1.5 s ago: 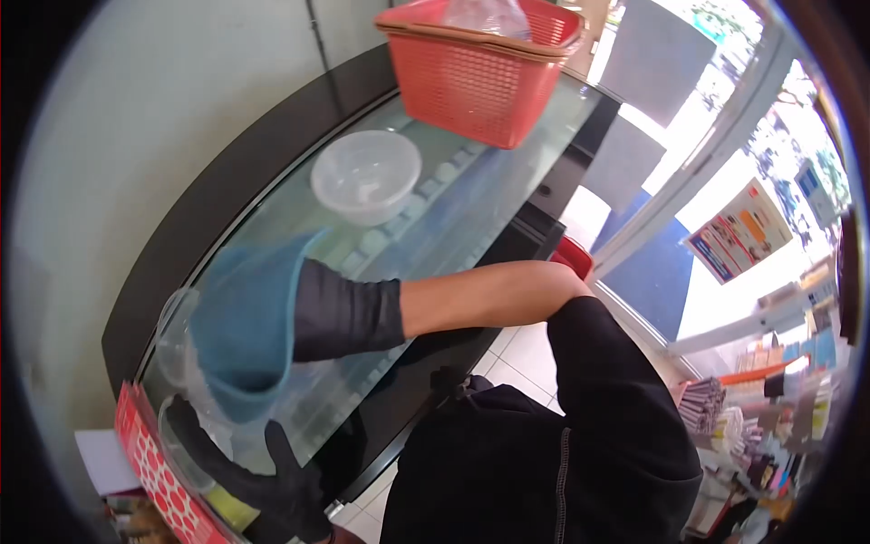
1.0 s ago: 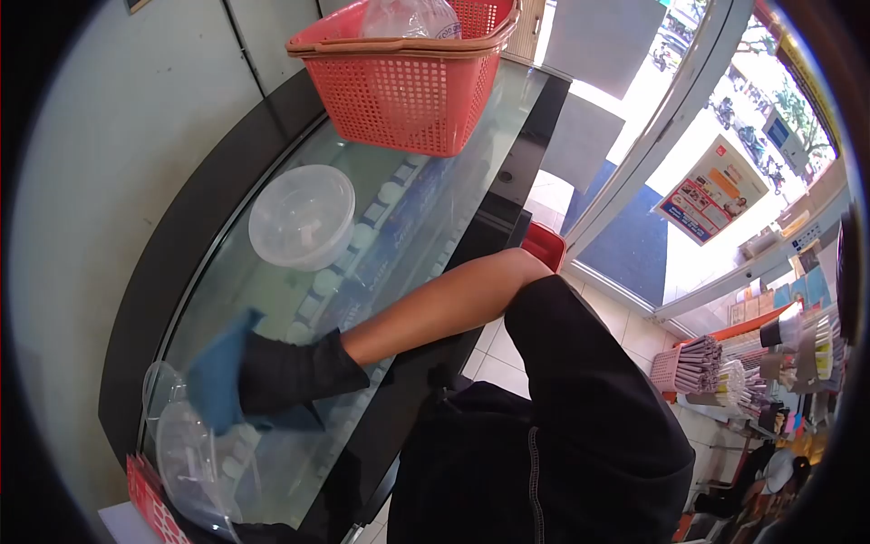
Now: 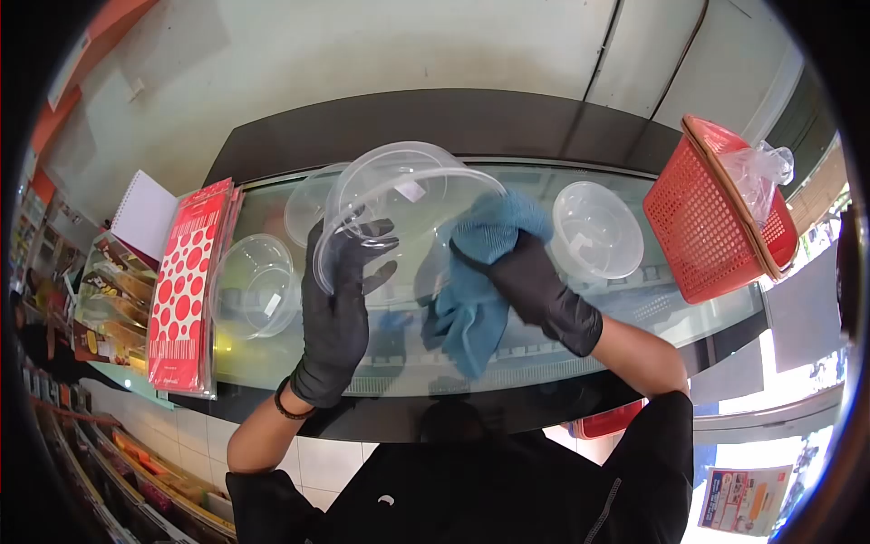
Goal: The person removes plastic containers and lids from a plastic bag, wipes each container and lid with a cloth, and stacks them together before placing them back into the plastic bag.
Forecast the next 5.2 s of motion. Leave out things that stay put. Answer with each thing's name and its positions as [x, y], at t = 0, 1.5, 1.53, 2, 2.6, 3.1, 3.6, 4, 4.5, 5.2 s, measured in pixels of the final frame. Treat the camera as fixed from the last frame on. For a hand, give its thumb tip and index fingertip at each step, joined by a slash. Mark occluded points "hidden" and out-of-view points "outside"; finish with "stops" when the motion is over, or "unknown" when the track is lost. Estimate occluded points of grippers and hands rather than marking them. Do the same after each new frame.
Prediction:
blue cleaning cloth: [476, 279] [408, 354] [410, 352] [425, 380] [453, 366] [488, 360] [563, 263] [462, 366] [453, 377] [448, 376]
clear round plastic container: [408, 224] [351, 325] [351, 323] [378, 366] [453, 376] [449, 341] [452, 286] [457, 268] [451, 261] [461, 262]
left hand: [356, 255]/[354, 211] [299, 344]/[288, 272] [293, 343]/[283, 273] [299, 342]/[296, 272] [366, 362]/[362, 297] [336, 270]/[361, 227] [341, 247]/[364, 225] [386, 243]/[403, 245] [398, 228]/[403, 265] [396, 224]/[402, 261]
right hand: [454, 251]/[465, 220] [399, 405]/[363, 355] [402, 401]/[365, 350] [408, 426]/[382, 382] [433, 400]/[417, 342] [465, 369]/[447, 312] [575, 237]/[574, 212] [464, 390]/[440, 310] [478, 359]/[433, 338] [489, 362]/[447, 321]

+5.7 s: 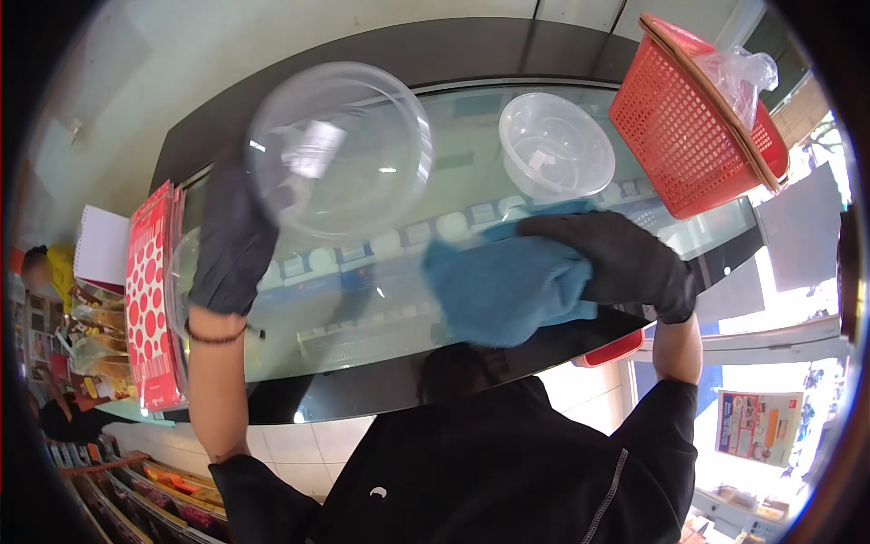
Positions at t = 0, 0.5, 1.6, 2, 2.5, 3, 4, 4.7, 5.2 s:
blue cleaning cloth: [506, 283] [593, 292] [352, 324] [338, 313] [508, 263] [427, 384] [393, 358] [369, 423] [336, 435]
clear round plastic container: [340, 150] [445, 192] stops
clear round plastic container: [264, 182] [276, 180] [288, 306] [264, 295] [314, 326] [334, 371] [315, 319] [301, 328] [273, 378]
left hand: [283, 166]/[280, 131] [296, 159]/[280, 116] [236, 365]/[236, 327] [237, 368]/[230, 324] [242, 359]/[223, 342] [289, 352]/[257, 305] [217, 324]/[282, 279] [255, 407]/[286, 289] [211, 416]/[250, 310]
right hand: [563, 292]/[526, 232] [643, 301]/[627, 240] [371, 418]/[326, 361] [374, 406]/[346, 348] [554, 268]/[539, 222] [430, 397]/[388, 350] [433, 348]/[394, 338] [388, 449]/[331, 369] [326, 392]/[268, 357]

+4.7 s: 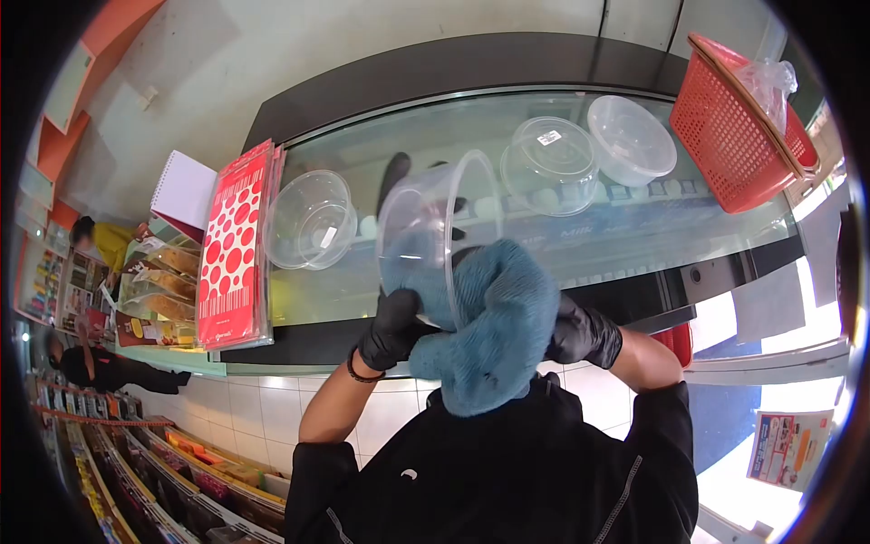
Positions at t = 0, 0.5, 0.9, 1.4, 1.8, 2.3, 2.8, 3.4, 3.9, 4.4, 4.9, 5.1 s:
blue cleaning cloth: [492, 326] [468, 335] [470, 350] [519, 237] [505, 273] [540, 246] [451, 229] [545, 290] [524, 282] [497, 290] [588, 252] [620, 221]
clear round plastic container: [438, 238] [401, 280] [389, 255] [383, 209] [422, 229] [407, 213] [418, 190] [446, 225] [443, 240] [455, 220] [471, 221] [489, 238]
left hand: [390, 292]/[424, 207] [339, 294]/[388, 219] [349, 302]/[368, 181] [428, 261]/[306, 169] [331, 233]/[323, 160] [341, 208]/[357, 219] [373, 244]/[380, 214] [385, 259]/[383, 231] [365, 231]/[382, 213] [387, 235]/[403, 211] [395, 204]/[416, 204] [445, 200]/[459, 213]
right hand: [503, 358]/[465, 271] [453, 297]/[410, 250] [479, 356]/[429, 290] [504, 264]/[501, 167] [488, 278]/[472, 233] [552, 236]/[553, 190] [418, 310]/[368, 262] [517, 244]/[533, 176] [510, 259]/[548, 170] [507, 257]/[536, 179] [627, 187]/[633, 162] [629, 230]/[626, 177]

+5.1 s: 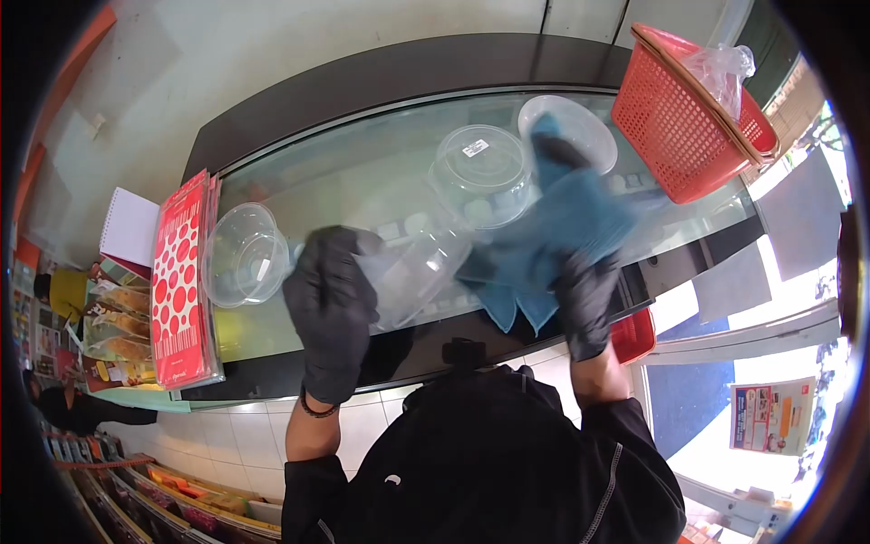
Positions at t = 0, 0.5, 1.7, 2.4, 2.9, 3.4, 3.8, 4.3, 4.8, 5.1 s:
blue cleaning cloth: [551, 234] [524, 237] [606, 139] [606, 139] [606, 139] [606, 139] [602, 121] [512, 343] [275, 333] [278, 319]
clear round plastic container: [405, 269] [422, 269] [475, 143] [430, 164] stops
clear round plastic container: [246, 254] [246, 254] [246, 254] [246, 254] [238, 249] [240, 254] [251, 289] [235, 286] [262, 264] [268, 291]
left hand: [351, 240]/[369, 249] [359, 285]/[341, 274] [429, 118]/[435, 116] [320, 137]/[322, 129] [242, 294]/[236, 274] [181, 315]/[185, 288] [191, 341]/[193, 318] [184, 343]/[202, 314] [227, 332]/[241, 300] [216, 337]/[242, 317]
right hand: [554, 249]/[552, 189] [534, 238]/[514, 188] [523, 182]/[503, 99] [450, 177]/[424, 127] [420, 155]/[404, 100] [451, 138]/[434, 95] [606, 120]/[606, 97] [562, 419]/[673, 219] [306, 376]/[274, 366] [302, 312]/[257, 259]

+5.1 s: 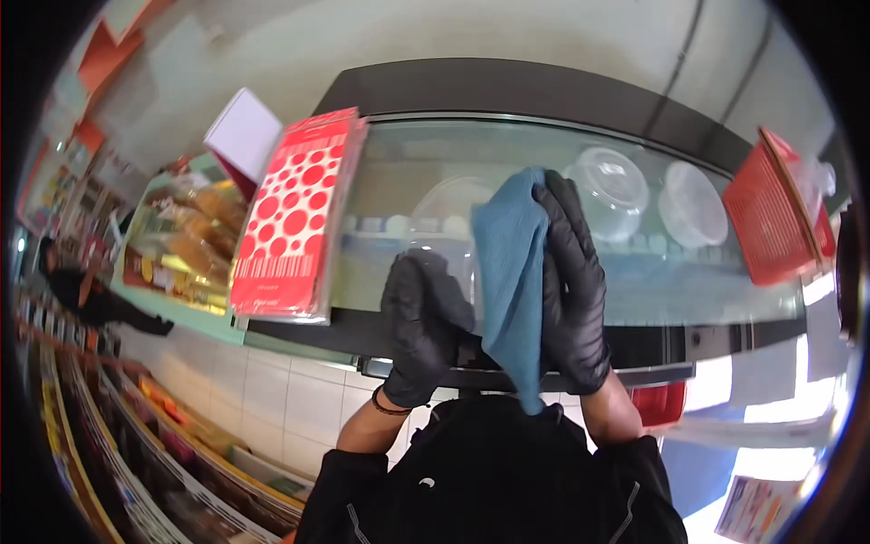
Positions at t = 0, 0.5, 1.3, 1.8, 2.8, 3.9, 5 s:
blue cleaning cloth: [514, 272] [534, 283] [544, 325] [582, 308] [588, 299] [552, 354] [652, 249]
clear round plastic container: [453, 245] [493, 272] [496, 201] [517, 211] [509, 260] [548, 259] [474, 219]
left hand: [397, 271]/[431, 260] [485, 323]/[477, 286] [507, 291]/[527, 260] [476, 286]/[510, 257] [492, 252]/[486, 204] [537, 279]/[513, 217] [435, 214]/[426, 173]
right hand: [522, 275]/[518, 206] [539, 261]/[540, 212] [583, 268]/[550, 249] [623, 259]/[590, 240] [600, 239]/[609, 220] [531, 308]/[529, 278] [699, 262]/[702, 234]

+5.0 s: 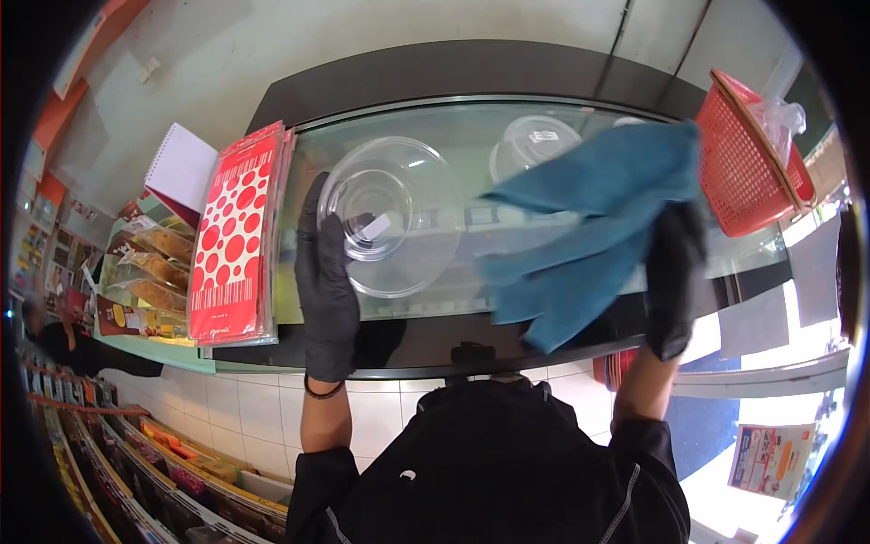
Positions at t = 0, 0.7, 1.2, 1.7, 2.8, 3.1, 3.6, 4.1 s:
blue cleaning cloth: [598, 218] [646, 253] stops
clear round plastic container: [536, 152] [536, 152] [536, 152] [536, 152] [455, 229] [447, 235] [458, 249] [460, 262]
clear round plastic container: [537, 148] [537, 148] [537, 148] [537, 148] [461, 224] [455, 233] [466, 248] [468, 260]
clear round plastic container: [390, 218] [322, 186] [527, 258] [564, 121] [457, 223] [456, 235] [470, 251] [470, 262]
left hand: [328, 226]/[324, 183] [310, 228]/[351, 191] [470, 261]/[490, 254] [459, 324]/[469, 280] [425, 279]/[410, 228] [392, 277]/[396, 239] [371, 269]/[383, 229] [408, 291]/[408, 237]
right hand: [655, 224]/[655, 192] [656, 241]/[665, 173] [492, 331]/[613, 168] [572, 161]/[560, 61] [461, 254]/[466, 139] [459, 312]/[509, 163] [478, 344]/[476, 244] [486, 346]/[511, 186]

